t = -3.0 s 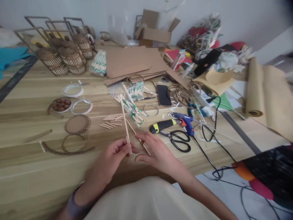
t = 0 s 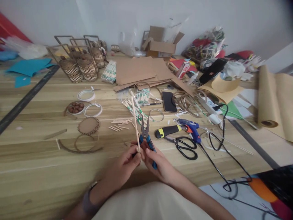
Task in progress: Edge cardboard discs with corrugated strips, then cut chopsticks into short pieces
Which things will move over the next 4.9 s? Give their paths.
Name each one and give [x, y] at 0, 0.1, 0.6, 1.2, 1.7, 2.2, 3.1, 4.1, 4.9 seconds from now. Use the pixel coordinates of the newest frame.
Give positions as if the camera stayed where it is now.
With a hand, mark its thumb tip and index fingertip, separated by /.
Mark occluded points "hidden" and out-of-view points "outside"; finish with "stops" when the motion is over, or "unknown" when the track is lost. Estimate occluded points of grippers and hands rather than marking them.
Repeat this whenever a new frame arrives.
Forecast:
blue-handled needle-nose pliers: [146, 137] [145, 136] [154, 132] [145, 137] [152, 152] [145, 159] [146, 158] [147, 155] [145, 149]
wooden chopstick: [136, 125] [135, 125] [121, 123] [132, 130] [133, 130] [141, 143] [142, 142] [144, 140] [140, 128]
short chopstick piece: [138, 150] [138, 150] [128, 145] [134, 147] [130, 151] [134, 161] [135, 162] [136, 156] [131, 143]
left hand: [144, 152]/[141, 161] [145, 152]/[142, 161] [132, 141]/[133, 147] [139, 144]/[141, 149] [134, 149]/[135, 159] [141, 160]/[145, 167] [141, 161]/[146, 167] [138, 155]/[139, 171] [131, 143]/[135, 150]
right hand: [146, 148]/[140, 147] [142, 152]/[142, 154] [144, 146]/[147, 141] [133, 155]/[142, 142] [156, 167]/[152, 162] [154, 174]/[145, 168] [155, 175]/[146, 168] [155, 171]/[148, 166] [147, 164]/[144, 159]

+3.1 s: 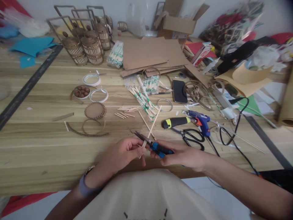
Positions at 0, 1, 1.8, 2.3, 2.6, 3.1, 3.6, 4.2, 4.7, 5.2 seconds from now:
blue-handled needle-nose pliers: [154, 146] [155, 144] [153, 138] [158, 127] [152, 128] [149, 126] [153, 129] [149, 130] [147, 126] [148, 129]
wooden chopstick: [151, 131] [152, 128] [149, 116] [155, 123] [159, 123] [159, 123] [157, 124] [151, 126] [143, 120] [137, 113]
short chopstick piece: [142, 149] [143, 143] [139, 130] hidden hidden hidden hidden hidden hidden [139, 126]
left hand: [149, 148]/[153, 154] [146, 143]/[145, 157] [139, 131]/[142, 137] [142, 134]/[140, 143] [135, 135]/[138, 138] [135, 134]/[138, 138] [144, 128]/[144, 137] [148, 134]/[148, 145] [144, 123]/[145, 129] [144, 122]/[143, 129]
right hand: [162, 163]/[152, 155] [163, 159]/[155, 154] [154, 152]/[151, 147] [151, 127]/[149, 122] [148, 129]/[149, 127] [146, 128]/[148, 127] [150, 132]/[145, 127] [145, 133]/[137, 119] [138, 134]/[142, 113] [147, 128]/[143, 135]

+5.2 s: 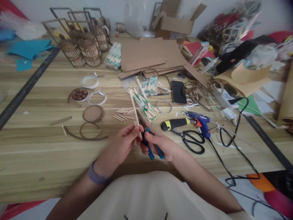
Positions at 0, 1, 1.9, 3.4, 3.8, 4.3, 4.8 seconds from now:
blue-handled needle-nose pliers: [147, 133] [158, 143] [154, 143] [156, 145] [154, 142] [147, 130] [146, 127]
wooden chopstick: [136, 116] [146, 128] [150, 132] [151, 134] [142, 122] [151, 128] [151, 127]
short chopstick piece: [137, 130] [139, 140] [142, 142] [143, 142] [134, 132] hidden hidden
left hand: [142, 125]/[142, 132] [144, 137]/[145, 150] [148, 140]/[146, 157] [147, 140]/[148, 153] [137, 131]/[136, 143] [137, 136]/[138, 141] [130, 136]/[132, 137]
right hand: [145, 133]/[142, 139] [164, 159]/[158, 152] [161, 159]/[150, 150] [159, 162]/[155, 156] [154, 155]/[151, 150] [147, 133]/[145, 128] [146, 130]/[147, 128]

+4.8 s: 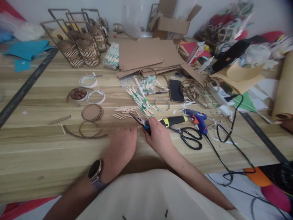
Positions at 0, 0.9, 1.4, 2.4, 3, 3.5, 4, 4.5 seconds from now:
blue-handled needle-nose pliers: [144, 125] [147, 124] [143, 129] [152, 131] [157, 142] [154, 140] [157, 140] [157, 139]
wooden chopstick: [149, 124] [144, 131] [140, 135] [136, 125] [145, 135] [146, 135] [151, 134] [151, 133]
short chopstick piece: hidden hidden hidden [133, 130] [139, 139] [141, 140] [144, 139] [145, 137]
left hand: [129, 133]/[131, 135] [146, 128]/[142, 135] [145, 136]/[142, 144] [141, 128]/[142, 129] [147, 138]/[148, 144] [154, 140]/[151, 148] [156, 140]/[153, 149] [155, 138]/[150, 147]
right hand: [144, 128]/[145, 126] [148, 130]/[142, 125] [142, 134]/[133, 122] [145, 141]/[145, 131] [159, 155]/[153, 149] [155, 154]/[147, 148] [160, 154]/[153, 148] [158, 150]/[154, 146]

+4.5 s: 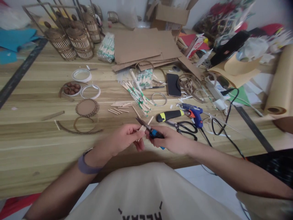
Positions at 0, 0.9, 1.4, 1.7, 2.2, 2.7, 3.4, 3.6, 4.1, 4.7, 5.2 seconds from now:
blue-handled needle-nose pliers: [153, 133] [152, 134] [159, 121] [147, 123] [145, 120] [145, 126] [139, 127] [138, 127] [141, 120] [143, 122] [144, 122]
wooden chopstick: [147, 126] [147, 125] [139, 122] [141, 126] [139, 124] [139, 131] [135, 132] [134, 132] [134, 124] hidden hidden
short chopstick piece: [141, 131] [140, 130] [131, 127] hidden hidden hidden hidden hidden hidden hidden hidden
left hand: [151, 131]/[146, 141] [146, 129]/[147, 140] [136, 126]/[136, 135] [136, 129]/[136, 137] [136, 127]/[134, 132] [138, 125]/[138, 130] [140, 130]/[142, 130] [140, 129]/[140, 128] [141, 122]/[140, 125] [115, 113]/[116, 117] [116, 116]/[118, 111]
right hand: [154, 143]/[150, 139] [151, 144]/[149, 140] [152, 126]/[151, 123] [145, 125]/[146, 124] [142, 122]/[145, 123] [143, 131]/[144, 131] [138, 134]/[131, 113] [136, 134]/[130, 111] [135, 132]/[135, 108] [145, 126]/[144, 122] [147, 126]/[145, 124]

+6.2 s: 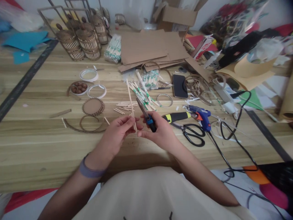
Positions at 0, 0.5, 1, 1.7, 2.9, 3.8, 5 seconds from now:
blue-handled needle-nose pliers: [149, 120] [149, 122] [159, 138] [154, 135] hidden [153, 134] [152, 132]
wooden chopstick: [132, 107] [132, 107] [136, 112] [146, 120] [149, 122] [150, 121] [149, 113]
short chopstick piece: [134, 123] [135, 124] [134, 131] [140, 137] [142, 139] [142, 137] [139, 131]
left hand: [139, 118]/[139, 121] [141, 120]/[141, 126] [138, 128]/[140, 132] [146, 135]/[149, 142] [149, 136]/[149, 147] [147, 133]/[145, 147] [140, 127]/[138, 139]
right hand: [135, 133]/[141, 118] [135, 132]/[141, 117] [156, 148]/[151, 145] [153, 145]/[150, 144] unknown

